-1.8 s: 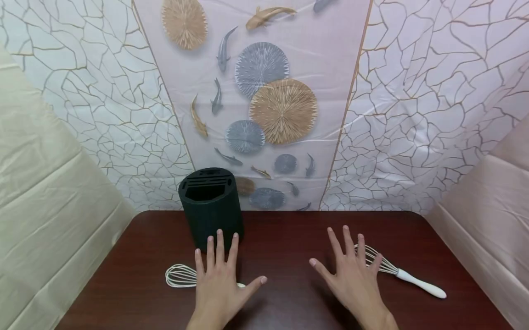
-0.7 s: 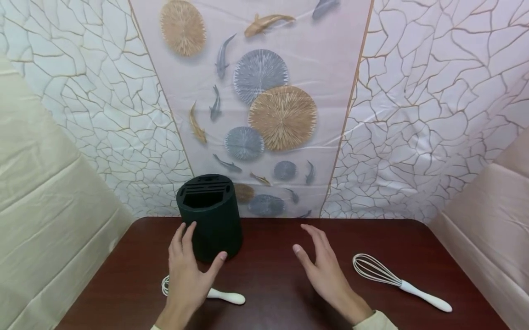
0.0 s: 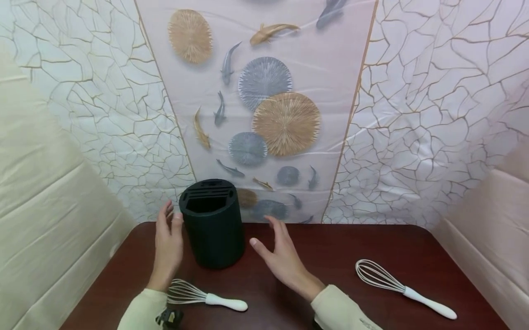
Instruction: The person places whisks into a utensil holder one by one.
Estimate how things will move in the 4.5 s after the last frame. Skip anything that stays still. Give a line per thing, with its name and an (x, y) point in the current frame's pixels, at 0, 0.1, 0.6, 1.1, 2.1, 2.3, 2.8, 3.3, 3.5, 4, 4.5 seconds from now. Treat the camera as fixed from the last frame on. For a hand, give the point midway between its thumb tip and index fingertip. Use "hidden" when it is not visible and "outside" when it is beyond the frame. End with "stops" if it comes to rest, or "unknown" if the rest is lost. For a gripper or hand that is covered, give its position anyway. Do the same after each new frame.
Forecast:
dark green utensil holder: (212, 223) (212, 223) (212, 223) (213, 223) (214, 224) (220, 226) (234, 228) (244, 228) (249, 229) (260, 231) (269, 231)
left hand: (180, 205) (178, 198) (181, 184) (191, 184) (197, 188) (200, 190) (216, 193) (225, 193) (231, 194) (243, 195) (249, 195)
right hand: (262, 225) (258, 221) (241, 197) (229, 198) (231, 202) (236, 204) (251, 208) (260, 208) (266, 209) (278, 210) (286, 211)

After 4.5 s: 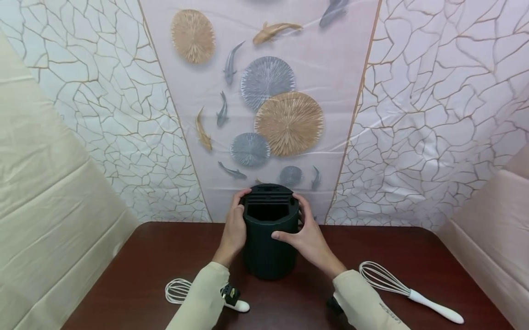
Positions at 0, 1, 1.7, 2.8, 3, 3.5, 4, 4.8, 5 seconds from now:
dark green utensil holder: (271, 231) (292, 233) stops
left hand: (252, 195) (274, 195) (275, 194) (270, 199) (268, 201) (240, 222) (203, 251) (190, 279) (193, 278)
right hand: (289, 211) (312, 214) (307, 204) stops

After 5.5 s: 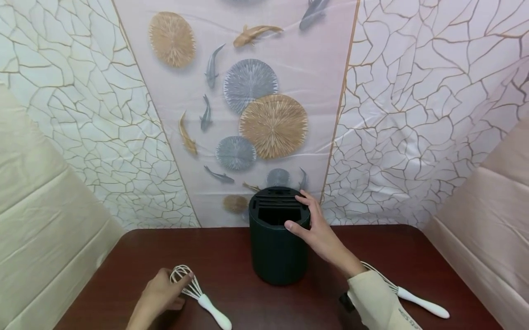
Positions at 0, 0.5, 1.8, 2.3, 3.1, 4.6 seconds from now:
small white whisk: (201, 298) (199, 294) (200, 296) (203, 280) (206, 255) (222, 213)
left hand: (191, 273) (202, 269) (209, 296) (212, 277) (216, 251) (230, 209)

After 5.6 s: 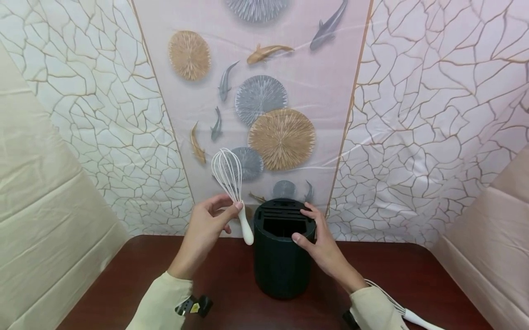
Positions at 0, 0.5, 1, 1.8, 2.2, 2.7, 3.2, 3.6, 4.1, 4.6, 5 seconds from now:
small white whisk: (238, 203) (249, 195) (252, 187) (267, 196) (267, 202) (267, 207) (268, 214) (267, 215) (268, 220) (271, 227) (275, 232)
left hand: (247, 201) (257, 193) (259, 185) (274, 189) (271, 189) (274, 193) (271, 191) (270, 193) (272, 196) (277, 201) (280, 208)

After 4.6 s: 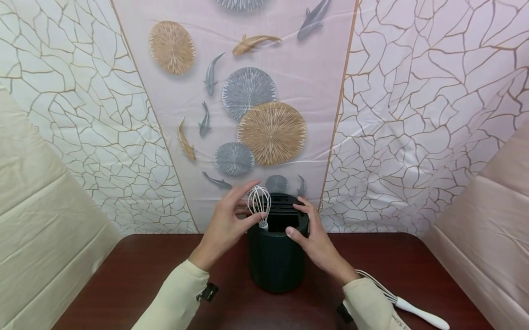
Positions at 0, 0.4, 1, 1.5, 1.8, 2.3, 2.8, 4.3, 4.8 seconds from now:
left hand: (268, 197) (272, 204) (277, 209) (276, 208) (275, 208) (270, 205) (261, 209) (274, 213) (274, 214)
right hand: (295, 214) (295, 214) (294, 215) (294, 214) (293, 213) (294, 214) (294, 214) (303, 214) (319, 218)

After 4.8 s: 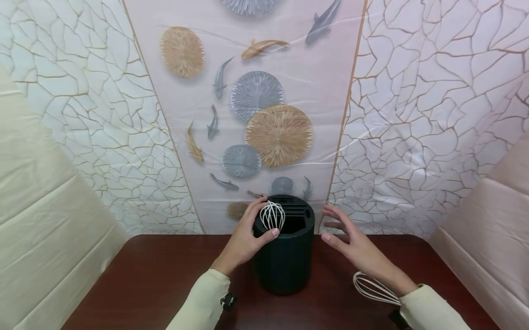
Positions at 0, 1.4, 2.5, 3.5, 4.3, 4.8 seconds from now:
large white whisk: (402, 302) (402, 302) (403, 306) (390, 301) (382, 285) (374, 270)
right hand: (326, 219) (386, 279) (397, 300) (386, 296) (377, 278) (369, 263)

